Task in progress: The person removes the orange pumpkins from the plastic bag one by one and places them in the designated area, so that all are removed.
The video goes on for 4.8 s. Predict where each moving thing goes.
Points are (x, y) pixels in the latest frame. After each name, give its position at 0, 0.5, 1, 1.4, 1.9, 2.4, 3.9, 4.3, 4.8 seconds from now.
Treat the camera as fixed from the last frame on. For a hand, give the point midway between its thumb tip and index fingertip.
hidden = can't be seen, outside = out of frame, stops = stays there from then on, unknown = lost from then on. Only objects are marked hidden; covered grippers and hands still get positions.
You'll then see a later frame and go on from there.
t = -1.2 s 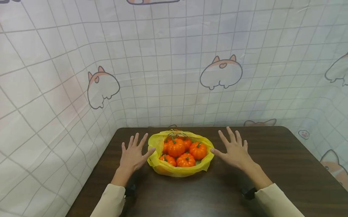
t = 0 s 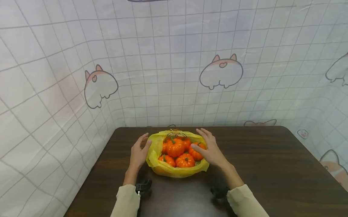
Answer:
small orange pumpkin: (175, 148) (175, 148) (175, 148) (175, 148) (175, 148) (175, 148) (181, 143) (184, 141) (193, 136)
left hand: (151, 135) (152, 137) (152, 138) (153, 139) (154, 141) stops
right hand: (193, 136) (186, 133) (181, 139) (177, 142) (176, 144) (176, 146) (181, 141) (185, 138) (193, 134)

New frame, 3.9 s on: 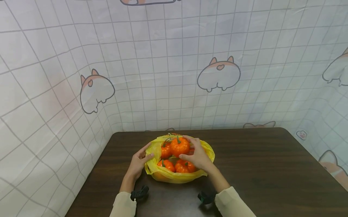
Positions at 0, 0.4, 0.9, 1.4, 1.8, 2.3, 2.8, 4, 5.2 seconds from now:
small orange pumpkin: (180, 146) (183, 145) (192, 139) (201, 136) (208, 134) (215, 134) (219, 139) (219, 145) (219, 144)
right hand: (180, 144) (183, 141) (191, 137) (201, 134) (207, 133) (214, 132) (218, 136) (218, 143) (218, 142)

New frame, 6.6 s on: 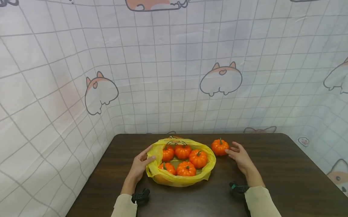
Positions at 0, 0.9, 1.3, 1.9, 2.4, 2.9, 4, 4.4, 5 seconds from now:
right hand: (227, 144) (221, 136) (209, 140) (202, 147) (199, 151) (198, 153) (197, 155) (197, 154) (198, 151)

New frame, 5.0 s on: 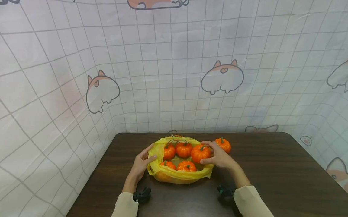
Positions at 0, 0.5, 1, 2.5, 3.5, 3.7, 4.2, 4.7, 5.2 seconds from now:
small orange pumpkin: (201, 154) (205, 149) (213, 144) (238, 141) (241, 147) stops
right hand: (199, 150) (204, 146) (211, 141) (236, 136) (239, 144) stops

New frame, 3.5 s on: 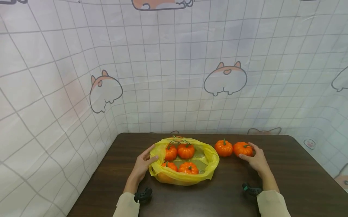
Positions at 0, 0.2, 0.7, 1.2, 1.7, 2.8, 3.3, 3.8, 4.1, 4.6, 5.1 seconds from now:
right hand: (241, 146) (241, 147) (240, 147) (240, 145) (240, 145) (244, 131) (222, 132) (203, 143) (194, 150) (189, 160) (188, 164)

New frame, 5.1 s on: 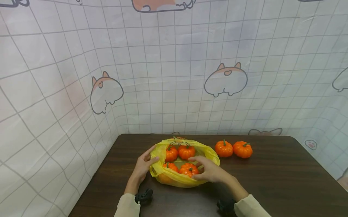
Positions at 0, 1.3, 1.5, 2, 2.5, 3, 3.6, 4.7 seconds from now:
small orange pumpkin: (189, 171) (192, 167) (193, 165) (197, 161) (205, 155) (212, 151) (223, 146) (253, 139)
right hand: (189, 165) (190, 162) (191, 160) (196, 156) (202, 151) (209, 147) (222, 141) (250, 135)

